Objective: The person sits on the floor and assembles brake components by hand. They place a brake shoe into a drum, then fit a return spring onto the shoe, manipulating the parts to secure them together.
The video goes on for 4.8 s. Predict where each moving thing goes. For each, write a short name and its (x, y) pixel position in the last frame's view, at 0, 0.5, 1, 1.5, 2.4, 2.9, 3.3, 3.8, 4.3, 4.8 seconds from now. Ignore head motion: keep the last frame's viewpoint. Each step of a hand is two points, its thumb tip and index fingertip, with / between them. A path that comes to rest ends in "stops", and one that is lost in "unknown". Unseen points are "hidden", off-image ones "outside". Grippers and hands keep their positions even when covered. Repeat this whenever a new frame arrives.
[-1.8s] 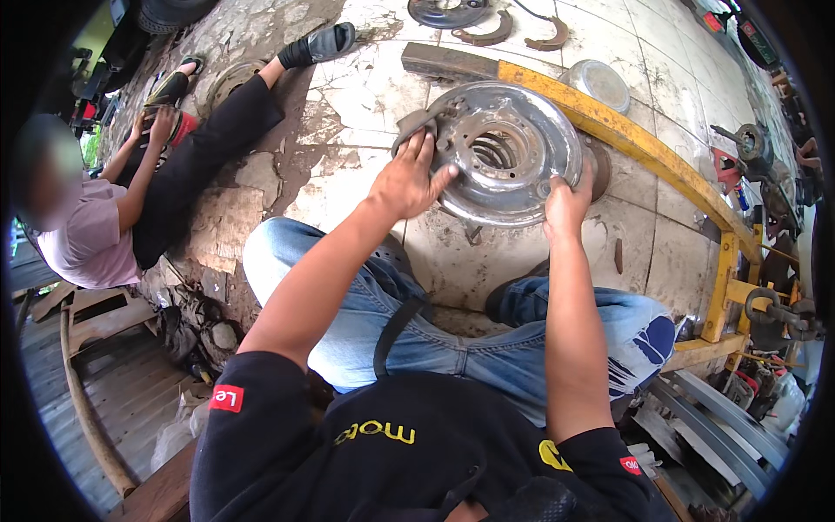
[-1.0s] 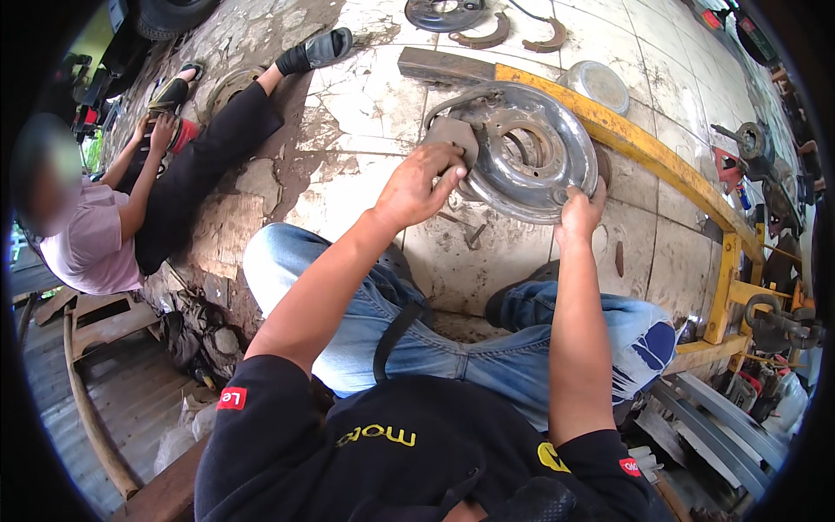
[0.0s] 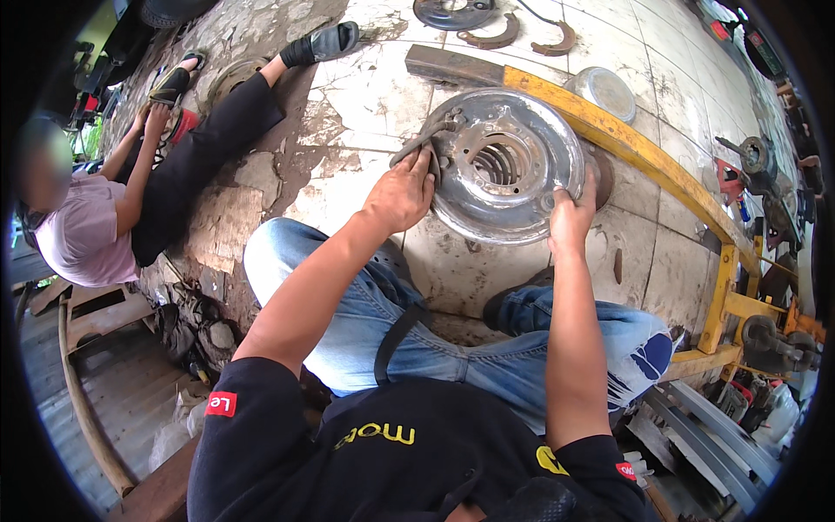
piece of brown sandpaper: (420, 155) (416, 137) (412, 137) (408, 139) (417, 149) (413, 149) (420, 163) (425, 178) (402, 165) (435, 144)
left hand: (429, 176)/(421, 146) (424, 132)/(417, 136) (420, 128)/(418, 144) (422, 127)/(414, 149) (425, 146)/(431, 164) (422, 145)/(416, 158) (431, 161)/(430, 176) (434, 175)/(425, 185) (396, 154)/(407, 172) (451, 173)/(422, 139)

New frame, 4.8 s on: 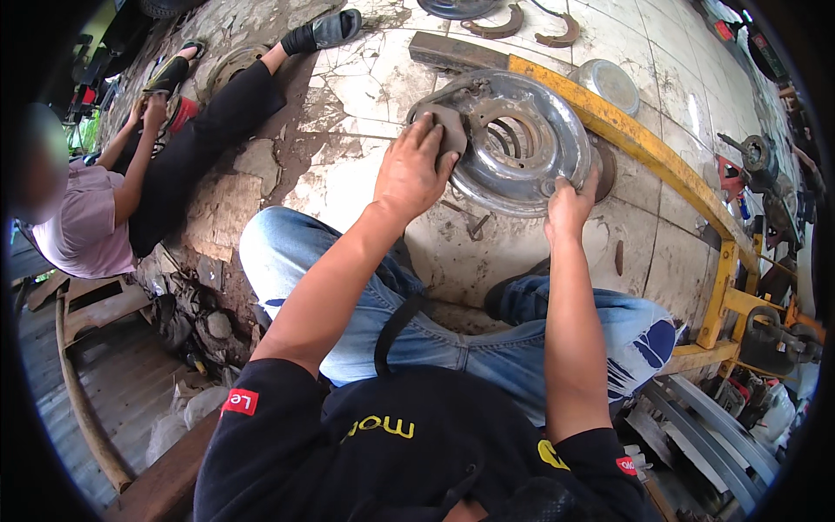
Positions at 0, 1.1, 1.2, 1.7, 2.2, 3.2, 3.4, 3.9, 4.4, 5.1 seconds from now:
round metal brake backing plate: (511, 141) (509, 140) (507, 142) (514, 141) (514, 142) (505, 142) (503, 142) (492, 142) (495, 163) (493, 177)
piece of brown sandpaper: (445, 129) (437, 109) (434, 98) (450, 91) (450, 93) (421, 101) (428, 100) (423, 96) (458, 87) (492, 93)
left hand: (461, 158)/(432, 124) (474, 139)/(428, 106) (476, 129)/(430, 101) (491, 117)/(447, 93) (489, 125)/(446, 90) (460, 128)/(422, 105) (463, 150)/(427, 111) (432, 152)/(421, 104) (443, 126)/(455, 90) (451, 129)/(477, 92)

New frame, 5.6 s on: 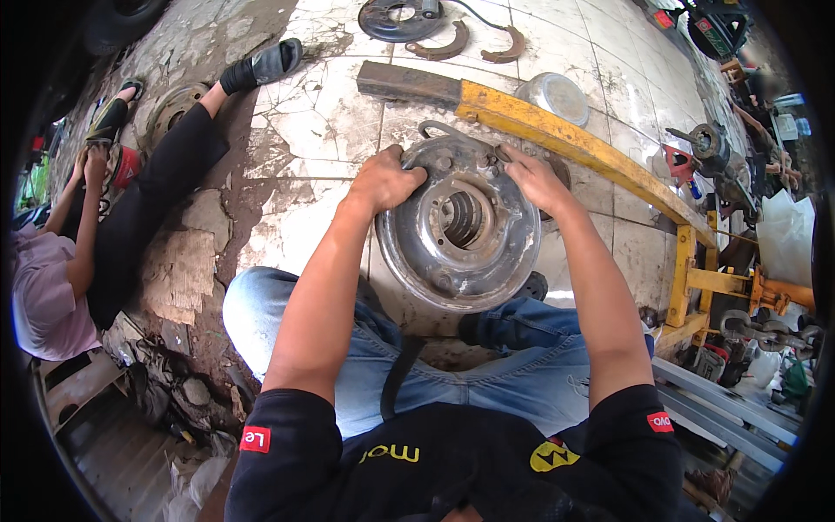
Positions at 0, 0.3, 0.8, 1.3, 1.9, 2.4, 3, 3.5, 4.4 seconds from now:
piece of brown sandpaper: (502, 154) (486, 137) (507, 157) (523, 181) (534, 198) (535, 172) (517, 189) (511, 183) (520, 187)
right hand: (504, 158)/(501, 143) (493, 131)/(490, 138) (516, 159)/(507, 150) (520, 199)/(522, 176) (529, 212)/(533, 190) (504, 196)/(518, 168) (507, 211)/(511, 184) (490, 205)/(507, 175) (492, 206)/(505, 177)

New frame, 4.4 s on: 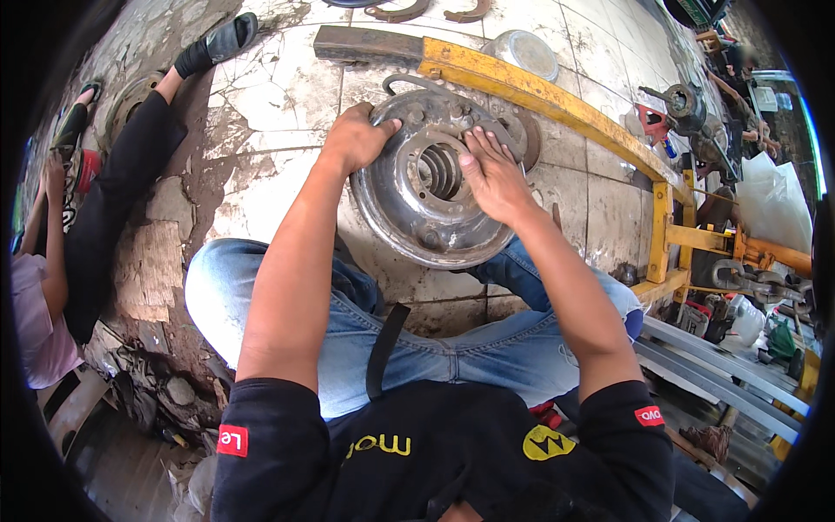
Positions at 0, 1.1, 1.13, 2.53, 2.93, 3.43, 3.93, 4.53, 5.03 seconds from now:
piece of brown sandpaper: (489, 137) (504, 139) (519, 135) (500, 139) (496, 136) (506, 130) stops
right hand: (461, 157)/(473, 129) (515, 165)/(514, 148) (524, 160)/(525, 144) (492, 161)/(490, 142) (497, 144)/(502, 134) (500, 153)/(494, 131) (485, 155)/(486, 134) (489, 155)/(486, 136) (492, 158)/(488, 138)

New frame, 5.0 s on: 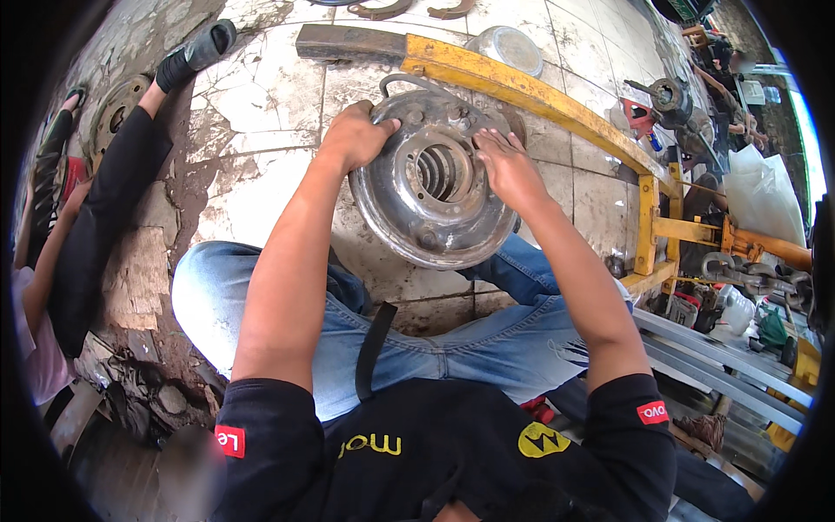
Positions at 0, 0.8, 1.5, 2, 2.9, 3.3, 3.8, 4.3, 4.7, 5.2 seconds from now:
round metal brake backing plate: (434, 177) (435, 172) (435, 179) (440, 178) (430, 174) (376, 128) (390, 136) (392, 132) (403, 140) (403, 140)
piece of brown sandpaper: (492, 132) (517, 157) (511, 171) (512, 166) (515, 153) (455, 84) (498, 177) (491, 175) (497, 180) (506, 162)
rusty curved brake shoe: (518, 127) (518, 127) (518, 127) (518, 127) (518, 127) (518, 127) (520, 146) (515, 144) (513, 119) (446, 114)
left hand: (397, 122)/(367, 114) (395, 117)/(369, 111) (401, 123)/(377, 113) (408, 121)/(385, 110) (357, 120)/(376, 132) (269, 112)/(287, 112) (298, 119)/(301, 118) (309, 109)/(289, 95) (305, 82)/(274, 62) (372, 105)/(344, 106)
right hand: (479, 158)/(475, 138) (513, 162)/(515, 145) (493, 183)/(508, 155) (486, 175)/(514, 148) (501, 156)/(501, 143) (460, 92)/(456, 80) (504, 173)/(512, 177) (498, 165)/(493, 161) (504, 167)/(496, 165) (496, 168)/(497, 142)

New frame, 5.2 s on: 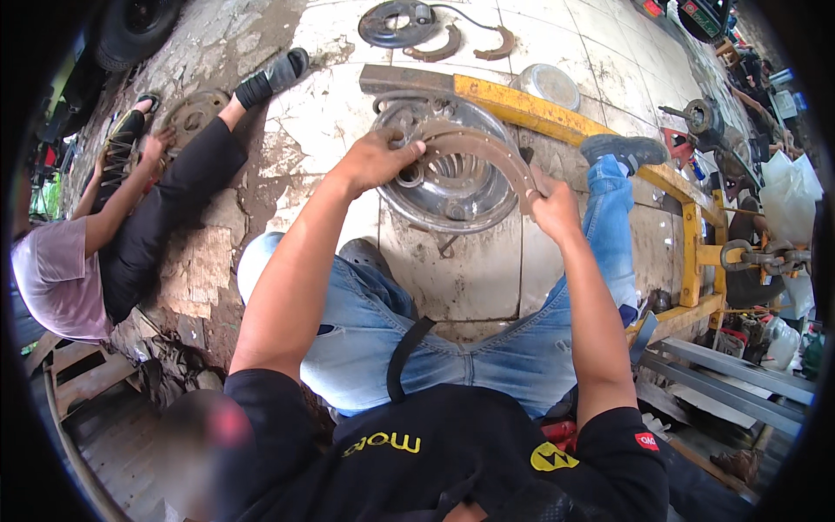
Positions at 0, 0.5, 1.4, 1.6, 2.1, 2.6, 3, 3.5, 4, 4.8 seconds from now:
round metal brake backing plate: (447, 164) (447, 164) (470, 165) (438, 161) (416, 139) (393, 120) (460, 101) (505, 113) (390, 147) (391, 150)
piece of brown sandpaper: (541, 185) (547, 171) (547, 188) (526, 173) (524, 157) (505, 113) (594, 108) (619, 77) (466, 116) (463, 172)
rusty curved brake shoe: (485, 142) (492, 128) (473, 100) (438, 89) (375, 75) (345, 63) (402, 33) (415, 36) (349, 87) (368, 104)
left hand: (420, 132)/(399, 135) (451, 150)/(430, 138) (443, 145)/(432, 124) (406, 136)/(396, 116) (353, 122)/(342, 109) (325, 115)/(310, 105) (384, 91)/(368, 74) (388, 90)/(372, 80) (350, 119)/(327, 109) (363, 140)/(345, 132)
right hand: (533, 191)/(533, 168) (537, 179)/(542, 156) (527, 180)/(520, 176) (501, 169)/(494, 166) (493, 154)/(493, 148) (476, 115)/(477, 112) (564, 99)/(557, 98) (580, 80)/(583, 83) (437, 123)/(445, 116) (462, 169)/(462, 166)

